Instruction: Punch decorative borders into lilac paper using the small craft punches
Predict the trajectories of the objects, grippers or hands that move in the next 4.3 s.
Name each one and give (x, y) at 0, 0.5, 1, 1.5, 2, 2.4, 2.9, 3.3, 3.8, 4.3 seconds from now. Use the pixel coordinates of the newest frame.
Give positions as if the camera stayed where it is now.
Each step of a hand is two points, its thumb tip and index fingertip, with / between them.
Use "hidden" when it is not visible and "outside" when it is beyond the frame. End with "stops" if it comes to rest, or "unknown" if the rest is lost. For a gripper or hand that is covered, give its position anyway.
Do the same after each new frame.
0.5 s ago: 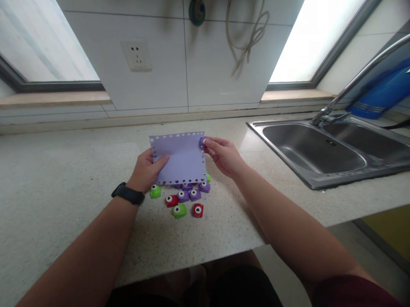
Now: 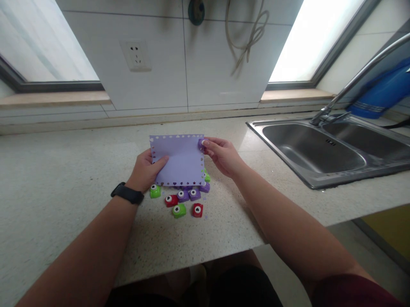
purple craft punch: (202, 144) (202, 144) (201, 145) (201, 146) (201, 146) (201, 146) (202, 146) (204, 145) (207, 148) (211, 144)

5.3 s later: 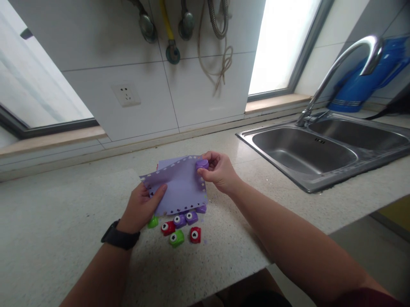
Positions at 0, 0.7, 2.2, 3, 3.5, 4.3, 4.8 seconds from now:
lilac paper sheet with punched border: (177, 185) (178, 186) (168, 197) (159, 199) (164, 207) (164, 209) (165, 211)
purple craft punch: (202, 165) (202, 165) (194, 191) (184, 200) (179, 206) (175, 207) (175, 208)
left hand: (167, 186)/(165, 177) (166, 187)/(164, 179) (176, 201)/(162, 174) (182, 210)/(179, 192) (173, 213)/(174, 199) (170, 210)/(168, 204) (170, 211)/(166, 207)
right hand: (195, 170)/(202, 164) (195, 171)/(197, 162) (190, 200)/(193, 189) (184, 210)/(182, 195) (177, 217)/(180, 202) (180, 215)/(170, 202) (178, 217)/(176, 207)

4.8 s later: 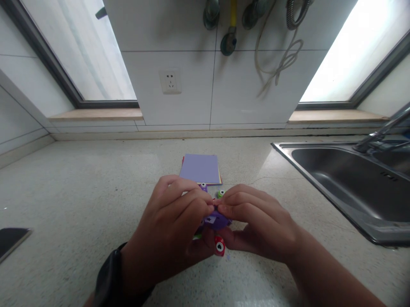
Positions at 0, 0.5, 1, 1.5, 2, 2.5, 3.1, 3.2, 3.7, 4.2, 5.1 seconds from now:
lilac paper sheet with punched border: (206, 218) (205, 213) (200, 197) (192, 191) (181, 179) (180, 181) (164, 170) (162, 169) (162, 168) (159, 167) (153, 164)
purple craft punch: (218, 219) (215, 215) (219, 186) (226, 178) (230, 187) (229, 190) (221, 186) (220, 188) (215, 188) hidden hidden
left hand: (211, 220)/(214, 217) (205, 218)/(213, 212) (191, 190)/(194, 186) (184, 179)/(184, 170) (165, 163)/(161, 154) (158, 161)/(161, 159) (142, 158)/(144, 158) (139, 158)/(143, 158) (137, 157)/(140, 157) (133, 157)/(137, 157) (125, 157)/(128, 157)
right hand: (218, 229)/(222, 220) (216, 223)/(221, 214) (221, 197)/(221, 181) (224, 181)/(226, 177) (229, 188)/(231, 188) (228, 187)/(230, 190) (220, 186)/(222, 187) (219, 188)/(222, 190) (220, 184)/(218, 187) (207, 188)/(201, 182) (201, 194)/(194, 193)

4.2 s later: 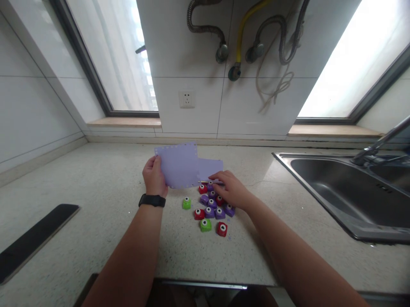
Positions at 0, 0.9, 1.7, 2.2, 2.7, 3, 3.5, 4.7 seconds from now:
lilac paper sheet with punched border: (177, 165) (173, 162) (190, 167) (199, 182) (202, 203) (203, 210) (203, 212) (199, 218)
red craft punch: (203, 188) (207, 191) (219, 177) (230, 168) (233, 165) (230, 168) (225, 176) (219, 182)
left hand: (161, 156)/(161, 156) (155, 155)/(156, 156) (174, 157)/(173, 157) (185, 162)/(186, 163) (200, 172)/(198, 171) (205, 180)/(204, 176) (207, 184)/(208, 183) (208, 185)/(207, 188)
right hand: (214, 184)/(209, 180) (209, 189)/(203, 189) (222, 173)/(223, 176) (233, 165)/(236, 168) (231, 168)/(233, 163) (232, 168)/(230, 165) (224, 180)/(228, 174) (220, 187)/(218, 176)

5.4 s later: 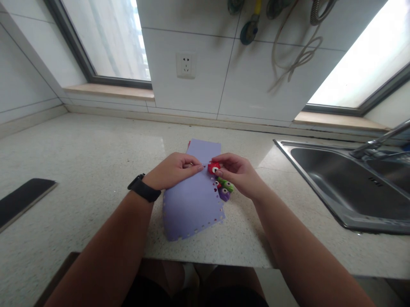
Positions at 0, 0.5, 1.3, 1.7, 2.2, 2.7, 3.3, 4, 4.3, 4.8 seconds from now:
lilac paper sheet with punched border: (192, 202) (192, 202) (192, 204) (192, 206) (193, 207) (194, 209) (194, 196) (197, 193) stops
red craft punch: (214, 169) (212, 170) (212, 172) (213, 173) (214, 175) (213, 177) (213, 167) (210, 164) stops
left hand: (203, 168)/(203, 172) (203, 168)/(203, 172) (206, 170)/(205, 173) (205, 171)/(206, 174) (206, 173)/(207, 173) (212, 187)/(208, 176) (211, 172)/(209, 165) (207, 170)/(208, 161) stops
right hand: (214, 172)/(213, 162) (211, 175)/(209, 165) (210, 178)/(209, 170) (210, 179)/(209, 172) (209, 182)/(211, 174) (209, 188)/(214, 176) (210, 173)/(207, 168) (211, 169)/(209, 160) stops

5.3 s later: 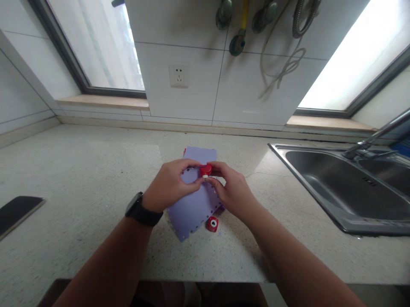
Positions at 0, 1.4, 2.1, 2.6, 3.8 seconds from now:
lilac paper sheet with punched border: (193, 204) (198, 187) (199, 168) (200, 168) (258, 164)
red craft punch: (205, 171) hidden hidden hidden (217, 185)
left hand: (201, 179)/(203, 167) (190, 158)/(190, 158) (181, 151)/(179, 150) (184, 153)/(181, 152) (198, 170)/(196, 171)
right hand: (208, 178)/(206, 167) (225, 178)/(226, 181) (218, 179)/(222, 188) (220, 167)/(218, 172) (274, 163)/(277, 156)

